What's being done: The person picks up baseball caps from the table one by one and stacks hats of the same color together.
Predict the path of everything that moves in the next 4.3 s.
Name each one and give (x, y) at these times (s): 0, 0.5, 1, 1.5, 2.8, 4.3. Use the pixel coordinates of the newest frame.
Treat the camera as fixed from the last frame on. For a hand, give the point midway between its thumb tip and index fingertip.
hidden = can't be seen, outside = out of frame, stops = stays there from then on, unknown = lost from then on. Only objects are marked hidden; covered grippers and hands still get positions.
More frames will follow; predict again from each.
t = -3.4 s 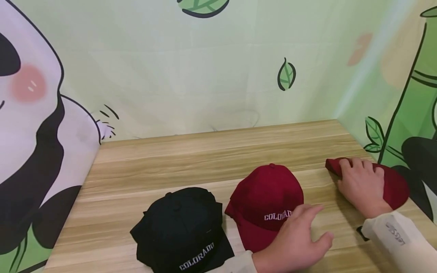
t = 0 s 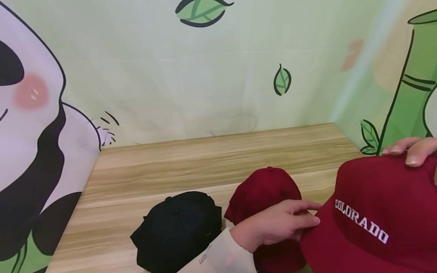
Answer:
red Colorado baseball cap: (376, 216) (359, 210) (329, 207) (313, 203) (276, 210) (272, 216)
left hand: (312, 208) (292, 200) (272, 197) (263, 204) (245, 227) (244, 237)

